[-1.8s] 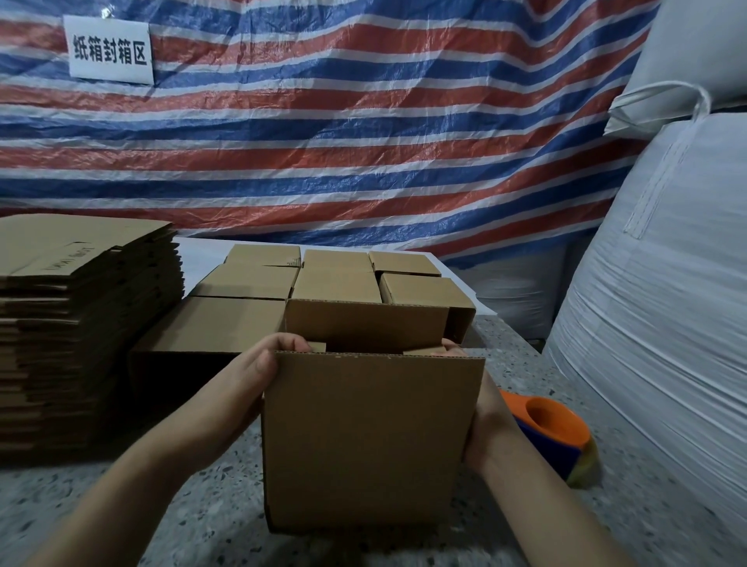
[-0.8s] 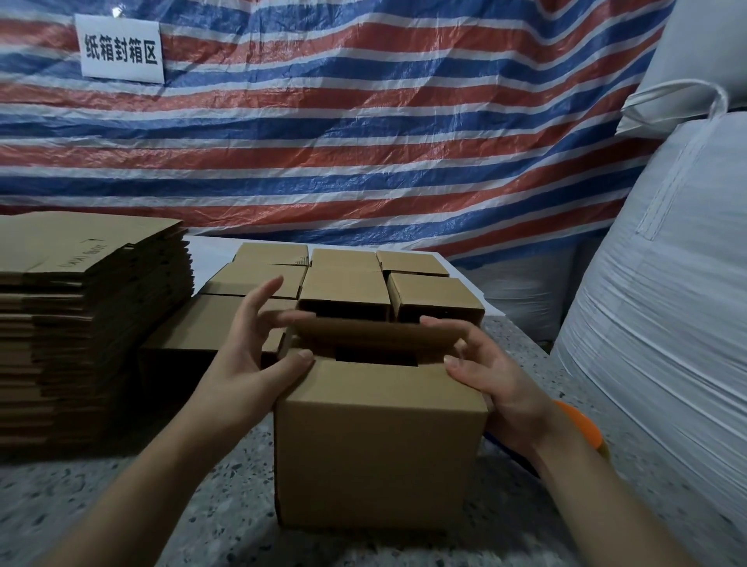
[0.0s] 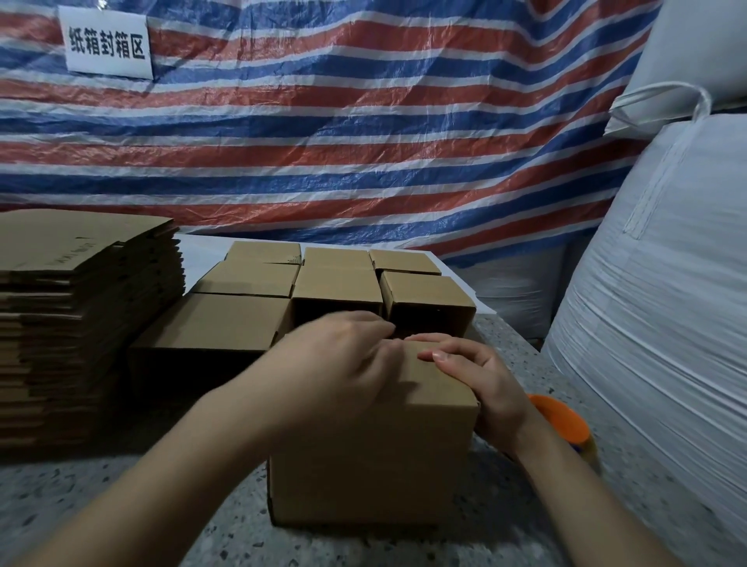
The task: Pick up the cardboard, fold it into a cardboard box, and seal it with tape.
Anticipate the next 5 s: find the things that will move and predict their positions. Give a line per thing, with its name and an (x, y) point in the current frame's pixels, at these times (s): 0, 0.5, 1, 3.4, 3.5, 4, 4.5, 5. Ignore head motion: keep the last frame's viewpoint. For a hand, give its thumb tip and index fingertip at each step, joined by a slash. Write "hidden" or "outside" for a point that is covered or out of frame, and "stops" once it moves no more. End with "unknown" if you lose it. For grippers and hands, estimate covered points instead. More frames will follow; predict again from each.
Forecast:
orange and blue tape dispenser: (563, 430) (563, 430) (518, 418) (459, 315) (434, 316) (427, 317) (422, 320) (428, 314)
left hand: (408, 340)/(406, 321) (409, 370)/(404, 323) (412, 369)/(405, 324) (278, 285)/(273, 320) (272, 303)/(268, 337) (268, 343)/(280, 367) (275, 349)/(287, 389) (254, 379)/(271, 412)
right hand: (430, 353)/(412, 361) (472, 341)/(478, 360) (488, 410)/(524, 427) (406, 295)/(426, 305) (421, 284)/(449, 307) (402, 287)/(433, 306) (397, 292)/(427, 306) (395, 292)/(427, 305)

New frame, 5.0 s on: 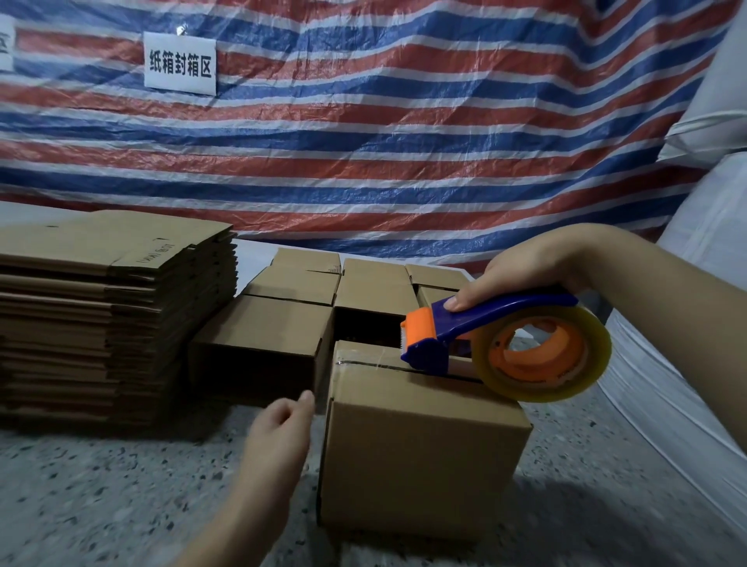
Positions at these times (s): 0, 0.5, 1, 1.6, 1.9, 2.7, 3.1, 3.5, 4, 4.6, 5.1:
orange and blue tape dispenser: (514, 337) (514, 338) (587, 351) (593, 370) (645, 372) (651, 384) (617, 432) (555, 443) (578, 461) stops
left hand: (307, 381)/(319, 414) (379, 375)/(361, 314) (412, 422)/(374, 333) (477, 432)/(437, 342) (484, 429)/(444, 341) (528, 446)/(501, 353) (529, 443)/(512, 355) (533, 444)/(516, 358) (531, 442)/(518, 358) (533, 445)/(510, 337) (532, 445)/(534, 323)
right hand: (451, 311)/(476, 325) (450, 313)/(472, 325) (517, 326)/(555, 347) (535, 342)/(558, 361) (577, 338)/(617, 368) (598, 351)/(626, 380) (562, 431)/(608, 415) (515, 443)/(553, 454) (518, 363)/(494, 414) (536, 371)/(506, 360) (543, 421)/(492, 378)

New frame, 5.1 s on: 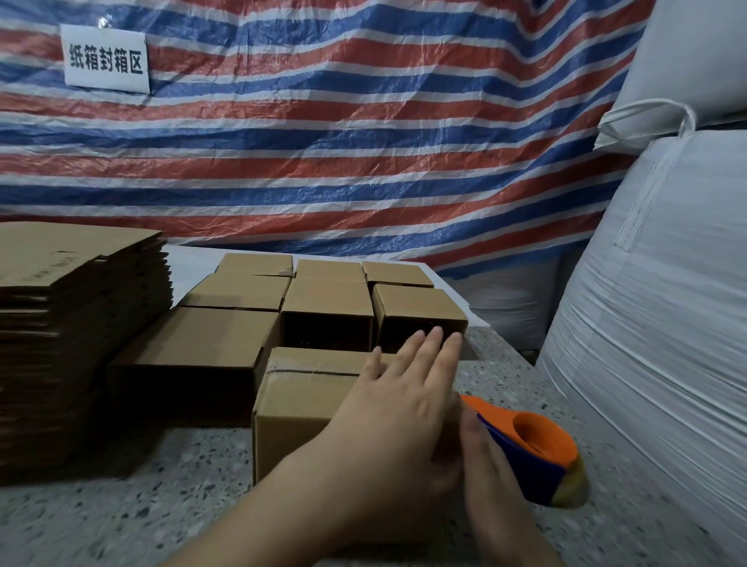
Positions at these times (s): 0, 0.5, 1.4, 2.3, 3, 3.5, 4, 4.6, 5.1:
brown cardboard box: (353, 444) (359, 444) (354, 438) (330, 364) stops
brown cardboard box blank: (56, 251) (56, 251) (56, 251) (56, 251) (3, 253) outside (245, 215) (317, 287) (304, 432)
left hand: (471, 442)/(466, 316) (274, 395)/(279, 365) (297, 415)/(283, 378) (288, 335)/(285, 346) (131, 270)/(102, 256) (115, 269)/(115, 268) (295, 184)/(293, 183) (276, 180)/(253, 169) (252, 319)/(259, 341)
right hand: (472, 418)/(433, 375) (423, 406)/(416, 370) (412, 411)/(404, 417) (375, 347)/(383, 350) (359, 297)/(368, 300) (341, 297)/(346, 306) (399, 181)/(392, 191) (463, 205)/(446, 245) (440, 314)/(429, 351)

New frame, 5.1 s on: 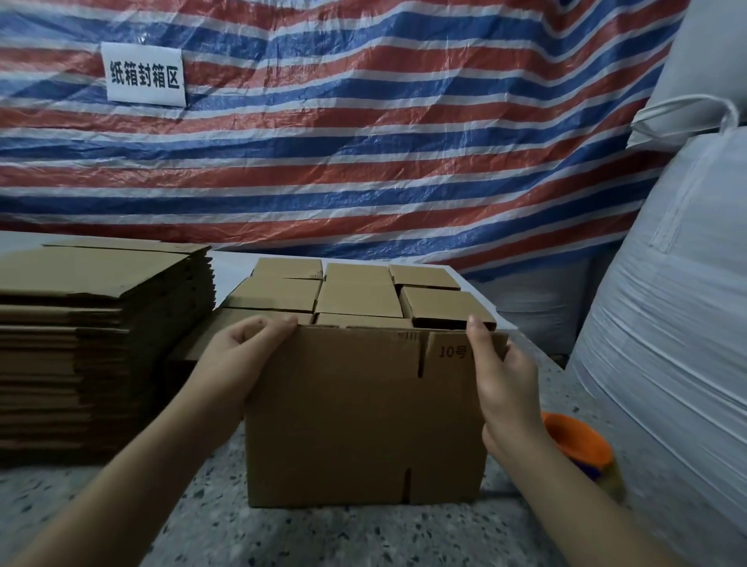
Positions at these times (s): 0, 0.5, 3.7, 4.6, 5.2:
brown cardboard box blank: (368, 415) (367, 423) (394, 447) (396, 458) (400, 457)
left hand: (300, 317)/(302, 339) (296, 323)/(326, 326) (335, 381)/(340, 394) (334, 391)/(348, 382) (454, 429)/(456, 376)
right hand: (474, 315)/(463, 351) (464, 324)/(455, 337) (468, 369)/(438, 376) (461, 390)/(449, 396) (456, 391)/(443, 391)

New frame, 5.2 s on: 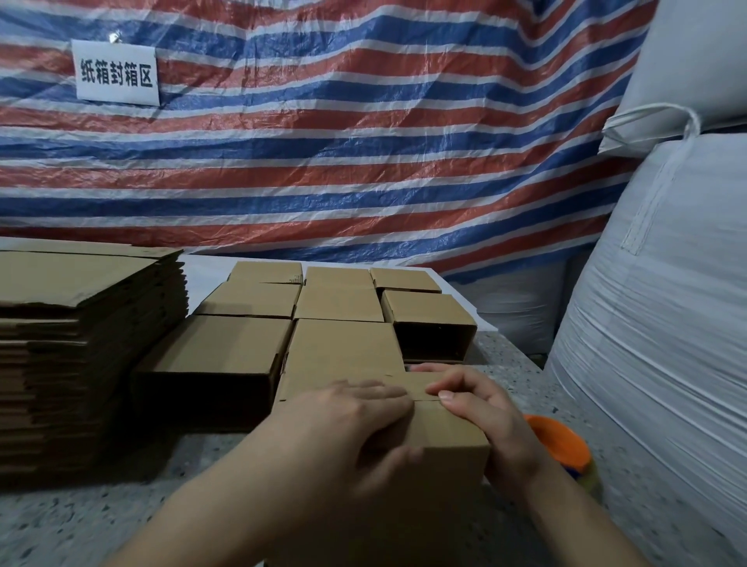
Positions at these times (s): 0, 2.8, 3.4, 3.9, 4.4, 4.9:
orange and blue tape dispenser: (560, 451) (467, 344) (448, 348) stops
left hand: (434, 440)/(437, 383) (283, 338)/(271, 371) (273, 398)/(269, 427) (286, 401)/(276, 451) (215, 385)/(243, 426) (326, 436)/(315, 357)
right hand: (437, 399)/(424, 399) (412, 306)/(434, 329) (390, 323)/(426, 340) (385, 326)/(421, 341) stops

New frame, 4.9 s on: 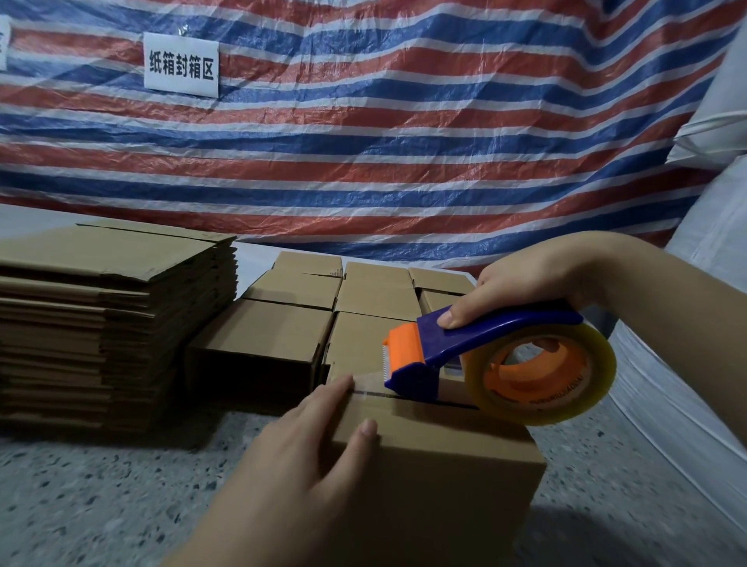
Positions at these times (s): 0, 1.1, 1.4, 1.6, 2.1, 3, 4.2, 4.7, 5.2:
orange and blue tape dispenser: (508, 358) (581, 389) (613, 383) (632, 404) (637, 416) (559, 446) (608, 481) stops
brown cardboard box blank: (420, 471) (423, 474) (420, 471) (418, 471) (408, 469) (395, 463) (393, 461) (417, 468) (464, 401)
left hand: (381, 430)/(368, 351) (480, 466)/(437, 356) (471, 471)/(435, 368) (483, 473)/(435, 370) (529, 471)/(499, 372) (540, 473)/(530, 380) (537, 475)/(508, 372) (481, 372)/(455, 313) (399, 355)/(388, 306)
right hand: (448, 331)/(473, 350) (507, 355)/(548, 378) (539, 354)/(584, 380) (559, 374)/(605, 398) (571, 374)/(603, 405) (517, 441)/(570, 456) (498, 430)/(470, 419) (576, 395)/(504, 368) (560, 378)/(542, 388)

